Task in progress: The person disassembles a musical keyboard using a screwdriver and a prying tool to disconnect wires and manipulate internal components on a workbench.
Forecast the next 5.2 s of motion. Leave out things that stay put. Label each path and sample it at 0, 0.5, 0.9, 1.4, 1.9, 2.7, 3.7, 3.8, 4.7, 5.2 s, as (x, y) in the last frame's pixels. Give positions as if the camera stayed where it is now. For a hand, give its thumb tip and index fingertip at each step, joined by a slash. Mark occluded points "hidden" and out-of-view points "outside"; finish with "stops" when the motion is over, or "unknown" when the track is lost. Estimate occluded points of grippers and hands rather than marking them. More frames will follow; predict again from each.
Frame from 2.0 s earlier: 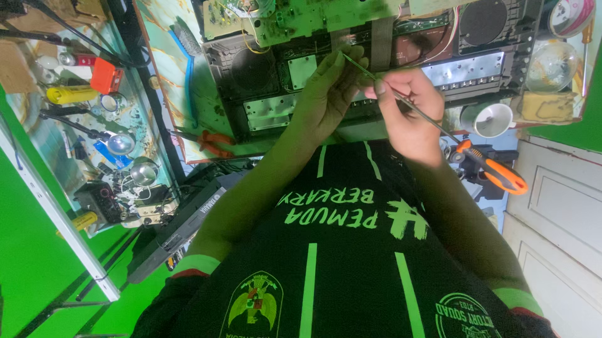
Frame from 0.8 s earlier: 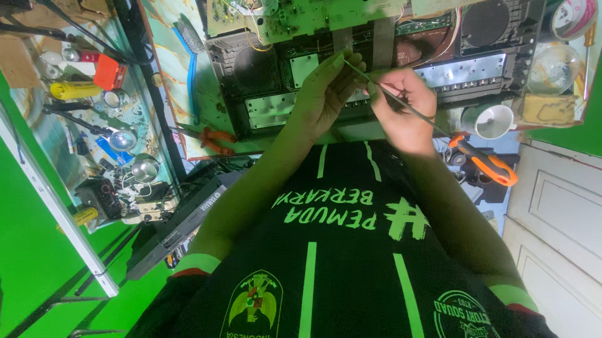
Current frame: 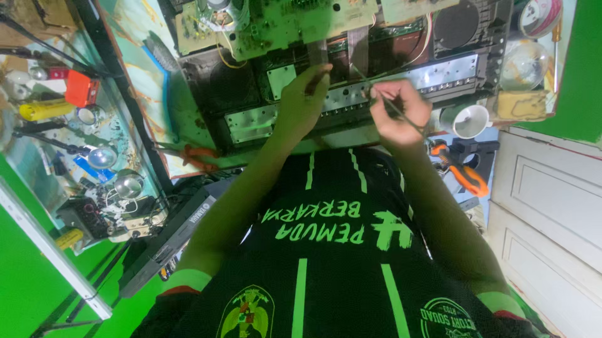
orange and black screwdriver: (429, 141) (408, 138) (388, 137) (379, 130) (375, 122) (331, 107) (297, 109) (299, 103) (310, 108) (320, 101)
left hand: (327, 80)/(329, 67) (344, 95)/(344, 75) (349, 92)/(347, 75) (345, 93)/(345, 77) (358, 120)/(369, 89) (333, 114)/(334, 86) (316, 104)/(310, 72) (308, 103)/(311, 73) (312, 110)/(321, 85) (322, 114)/(319, 77)
right hand: (376, 95)/(378, 88) (369, 92)/(374, 84) (363, 94)/(366, 83) (355, 91)/(358, 82) (359, 96)/(351, 90) (337, 107)/(321, 82) (297, 109)/(283, 88) (296, 110)/(289, 88) (320, 119)/(299, 92) (316, 112)/(316, 90)

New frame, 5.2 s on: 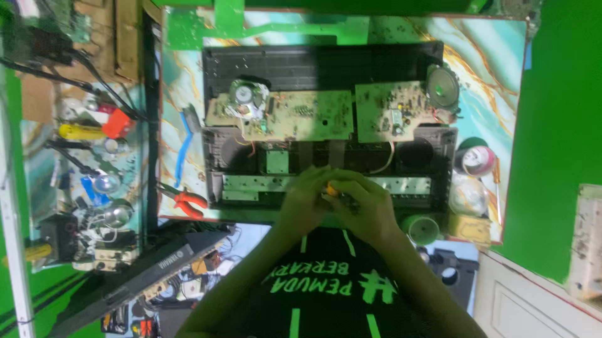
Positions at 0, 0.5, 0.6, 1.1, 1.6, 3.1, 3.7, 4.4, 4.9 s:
orange and black screwdriver: (332, 190) (320, 195) (322, 193) (329, 196) (331, 180) (326, 172) (324, 175) (345, 183) (354, 194)
left hand: (330, 199)/(334, 173) (327, 199)/(330, 172) (327, 201)/(335, 169) (330, 198)/(347, 178) (332, 185)/(334, 167) (325, 175)/(331, 161) (325, 179)/(329, 166) (333, 192)/(338, 170) (347, 204)/(341, 198)
right hand: (329, 197)/(333, 182) (319, 205)/(322, 189) (318, 202)/(326, 187) (338, 210)/(324, 188) (328, 185)/(334, 172) (326, 177)/(325, 161) (328, 179)/(323, 167) (338, 191)/(353, 172) (354, 201)/(364, 185)

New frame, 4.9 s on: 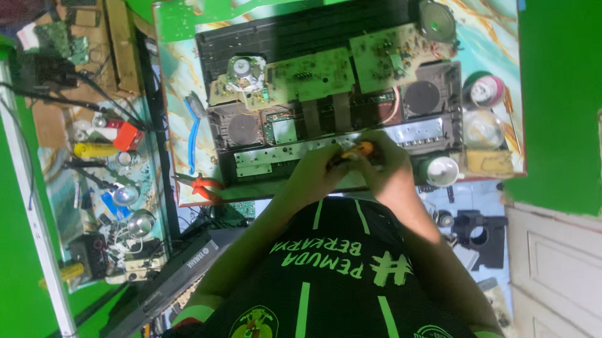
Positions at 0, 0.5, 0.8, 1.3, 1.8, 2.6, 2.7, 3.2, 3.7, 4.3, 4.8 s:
orange and black screwdriver: (354, 152) (382, 152) (389, 150) (375, 148) (373, 142) (369, 141) (368, 140) (371, 141) (371, 141) (356, 145) (366, 178)
left hand: (348, 164)/(342, 160) (380, 167)/(378, 157) (396, 162)/(390, 152) (376, 162)/(373, 159) (371, 159)/(370, 155) (371, 156)/(369, 155) (370, 156)/(368, 154) (370, 159)/(369, 156) (369, 157)/(368, 154) (359, 148)/(355, 157) (369, 168)/(368, 162)
right hand: (353, 157)/(361, 138) (406, 160)/(407, 145) (434, 155)/(432, 143) (397, 173)/(395, 168) (375, 163)/(379, 164) (372, 166)/(365, 157) (373, 167)/(374, 167) (374, 170)/(374, 170) (372, 167)/(372, 162) (379, 161)/(376, 158) (384, 154)/(391, 152)

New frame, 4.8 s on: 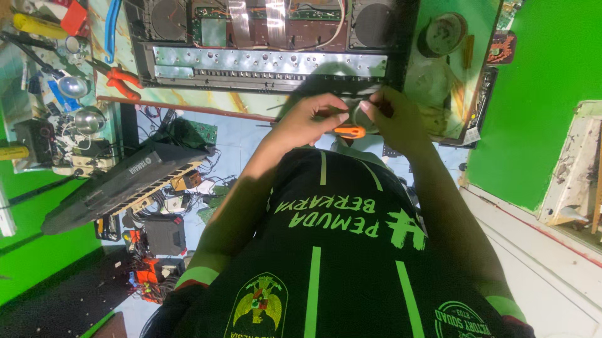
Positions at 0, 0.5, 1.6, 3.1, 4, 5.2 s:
orange and black screwdriver: (337, 131) (335, 132) (340, 124) (415, 169) (424, 162) (429, 158)
small metal screw: (368, 101) hidden hidden (331, 71) (340, 79) (343, 85)
left hand: (342, 119)/(343, 113) (343, 115)/(351, 113) (344, 108)/(341, 115) (323, 66)/(332, 66) (331, 77)/(341, 74) (336, 79)/(343, 78)
right hand: (364, 107)/(371, 107) (349, 111)/(354, 100) (351, 136)/(361, 108) (359, 115)/(361, 107) (364, 109)/(367, 105) (361, 107)/(366, 102)

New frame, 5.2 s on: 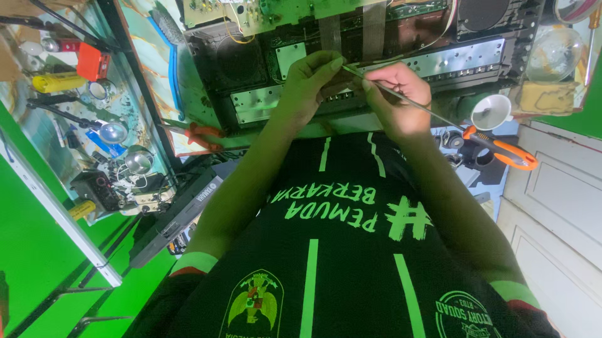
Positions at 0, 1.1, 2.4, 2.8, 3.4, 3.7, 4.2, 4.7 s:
orange and black screwdriver: (453, 125) (448, 118) (455, 114) (443, 99) (427, 73) (408, 67) (388, 42) (382, 41)
small metal screw: (342, 66) (382, 41) (384, 30) (360, 30) (334, 29) (321, 28) (311, 14) hidden
left hand: (333, 62)/(341, 59) (374, 75)/(375, 33) (357, 62)/(344, 49) (337, 42)/(307, 21) (301, 37)/(296, 43) (301, 35)/(294, 39) (303, 30)/(290, 30) (303, 25)/(300, 14)
right hand: (366, 86)/(369, 80) (397, 65)/(404, 62) (403, 57)/(408, 54) (382, 51)/(383, 44) (356, 43)/(356, 36) (340, 42)/(341, 35) (324, 23)/(326, 18) (320, 23)/(323, 16)

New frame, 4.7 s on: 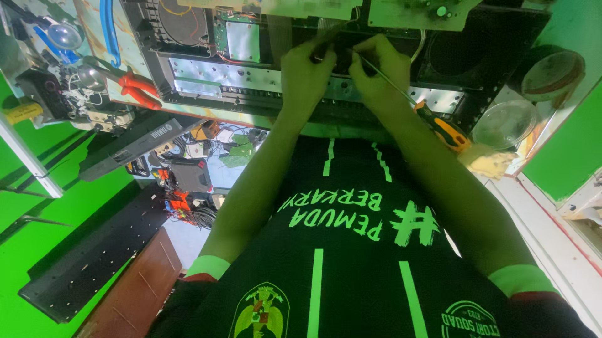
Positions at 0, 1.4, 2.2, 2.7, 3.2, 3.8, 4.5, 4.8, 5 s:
orange and black screwdriver: (411, 100) (363, 106) (355, 105) (352, 117) (350, 128) (354, 124) (347, 143) stops
left hand: (333, 50)/(332, 33) (340, 59)/(338, 46) (349, 114)/(342, 68) (348, 113)/(368, 95) (359, 105)/(372, 84) (362, 104)/(365, 102) (360, 136)/(393, 93) (372, 125)/(369, 87) (357, 126)/(358, 106)
right hand: (352, 56)/(358, 49) (343, 64)/(349, 55) (349, 80)/(353, 57) (358, 98)/(360, 65) (356, 137)/(356, 120) (359, 124)/(360, 106) (352, 157)/(339, 132) (348, 154)/(349, 138) (348, 159)/(349, 139)

